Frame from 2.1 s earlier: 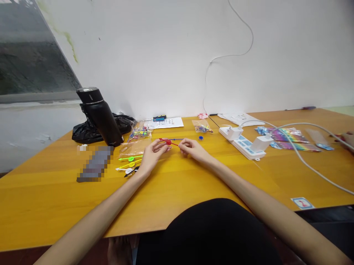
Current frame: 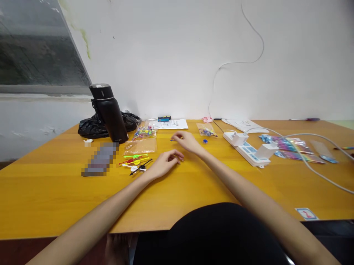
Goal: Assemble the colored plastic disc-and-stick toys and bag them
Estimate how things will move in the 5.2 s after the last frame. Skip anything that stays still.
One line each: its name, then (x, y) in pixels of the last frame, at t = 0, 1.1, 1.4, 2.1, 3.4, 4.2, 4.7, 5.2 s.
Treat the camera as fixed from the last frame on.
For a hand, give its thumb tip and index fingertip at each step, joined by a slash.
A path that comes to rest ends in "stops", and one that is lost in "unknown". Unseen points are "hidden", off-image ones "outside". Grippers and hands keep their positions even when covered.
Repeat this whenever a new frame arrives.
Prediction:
blue plastic disc: (205, 141) (174, 152) (175, 152) (173, 147) (171, 146) (171, 145) (169, 145) (168, 144)
blue plastic stick: hidden (179, 141) (180, 141) (174, 141) (172, 146) (172, 146) (170, 146) (168, 144)
left hand: (180, 160)/(185, 159) (178, 154)/(178, 150) (179, 155)/(180, 150) (175, 148)/(174, 143) (174, 148)/(173, 143) (177, 149)/(175, 144) (174, 147)/(173, 144) (173, 145)/(172, 143)
right hand: (175, 138)/(173, 141) (190, 143)/(187, 140) (188, 143)/(188, 143) (183, 143)/(182, 143) (181, 148)/(180, 145) (179, 153)/(179, 151) (178, 153)/(177, 153) (177, 153)/(177, 155)

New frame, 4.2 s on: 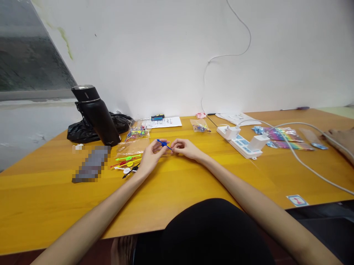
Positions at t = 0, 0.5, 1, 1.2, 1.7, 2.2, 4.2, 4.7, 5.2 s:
blue plastic disc: (164, 144) (162, 144) (161, 142) (161, 142) (165, 136) (167, 129) (122, 165) stops
blue plastic stick: (165, 144) (162, 144) (161, 143) (161, 142) (166, 135) (168, 129) (123, 165) stops
clear plastic bag: (133, 148) (133, 148) (133, 148) (133, 148) (133, 148) (133, 148) (132, 148) (148, 135) (174, 141)
right hand: (172, 150)/(172, 149) (170, 151)/(170, 151) (169, 151)/(170, 153) (169, 150)/(170, 152) (176, 136)/(175, 141) (176, 136)/(175, 139) (146, 151)/(145, 151) (167, 130)/(163, 131) (190, 131)/(190, 129)

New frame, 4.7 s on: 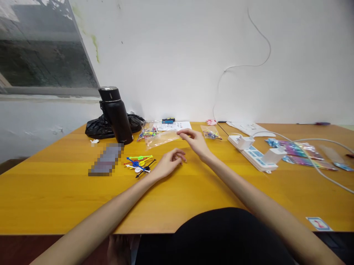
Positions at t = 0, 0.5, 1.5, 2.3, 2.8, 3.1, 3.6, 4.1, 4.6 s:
clear plastic bag: (163, 138) (186, 146) (184, 151) (184, 152) (182, 152) (184, 142) (183, 163) (180, 176) (184, 148)
left hand: (183, 159)/(185, 156) (170, 140)/(175, 139) (177, 147)/(173, 136) (181, 165)/(183, 140) (182, 163)/(180, 140) (184, 150)/(176, 135) (181, 150)/(195, 154) (181, 151)/(197, 159) (182, 152)/(176, 137)
right hand: (180, 134)/(177, 135) (203, 138)/(202, 135) (196, 142)/(185, 142) (190, 150)/(179, 147) (195, 141)/(187, 143) (204, 133)/(198, 134) (200, 137)/(191, 146) (192, 146)/(185, 153) (203, 133)/(197, 138)

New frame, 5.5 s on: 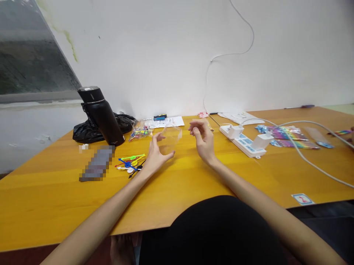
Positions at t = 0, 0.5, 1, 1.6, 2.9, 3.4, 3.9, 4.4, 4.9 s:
clear plastic bag: (170, 140) (175, 137) (174, 138) (173, 140) hidden hidden (172, 147) (169, 140) (170, 140)
black disc-and-stick toy: (138, 168) (141, 168) (146, 148) (185, 133) hidden hidden (170, 151) (166, 148) (167, 147)
white disc-and-stick toy: (131, 170) (131, 170) (131, 170) (131, 170) (131, 170) (129, 171) (132, 143) (177, 127) (183, 121)
left hand: (174, 152)/(164, 134) (171, 134)/(172, 134) unknown
right hand: (194, 127)/(189, 125) (138, 158)/(135, 161) (153, 145)/(151, 147) (193, 132)/(188, 132) (146, 161)/(146, 163) (138, 169)/(144, 166) (144, 139)/(143, 144) (182, 120)/(185, 123) (187, 116)/(192, 119)

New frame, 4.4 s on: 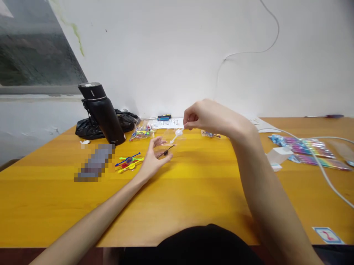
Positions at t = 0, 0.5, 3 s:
white disc-and-stick toy: (179, 132) (185, 127) hidden
yellow disc-and-stick toy: (132, 166) (132, 166) (133, 145)
left hand: (172, 154)/(163, 139) (172, 152)/(163, 138) (176, 156)/(170, 144)
right hand: (185, 125)/(188, 128) (191, 121)/(196, 124) (143, 142)/(141, 143)

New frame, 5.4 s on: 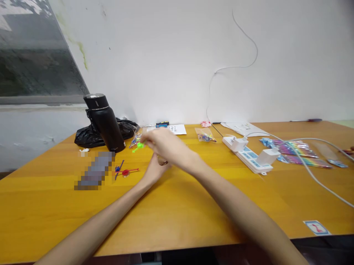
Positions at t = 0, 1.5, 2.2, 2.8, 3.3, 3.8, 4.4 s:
red plastic disc: (126, 173) (126, 173) (128, 173) (167, 133) (171, 147) (165, 154) hidden
red plastic stick: (128, 172) (128, 172) (127, 172) (167, 130) (171, 143) (167, 151) hidden
clear plastic bag: hidden (169, 154) (174, 149) (170, 149) (171, 150) (169, 154) (175, 146)
green disc-and-stick toy: (139, 146) (161, 159) (163, 155) (160, 159) (160, 159) (161, 160) hidden
right hand: (149, 143)/(142, 144) (161, 133)/(157, 136) (141, 173)/(134, 172) (176, 122)/(172, 124) (178, 136)/(174, 138) (172, 149)/(169, 150) (139, 160)/(135, 162)

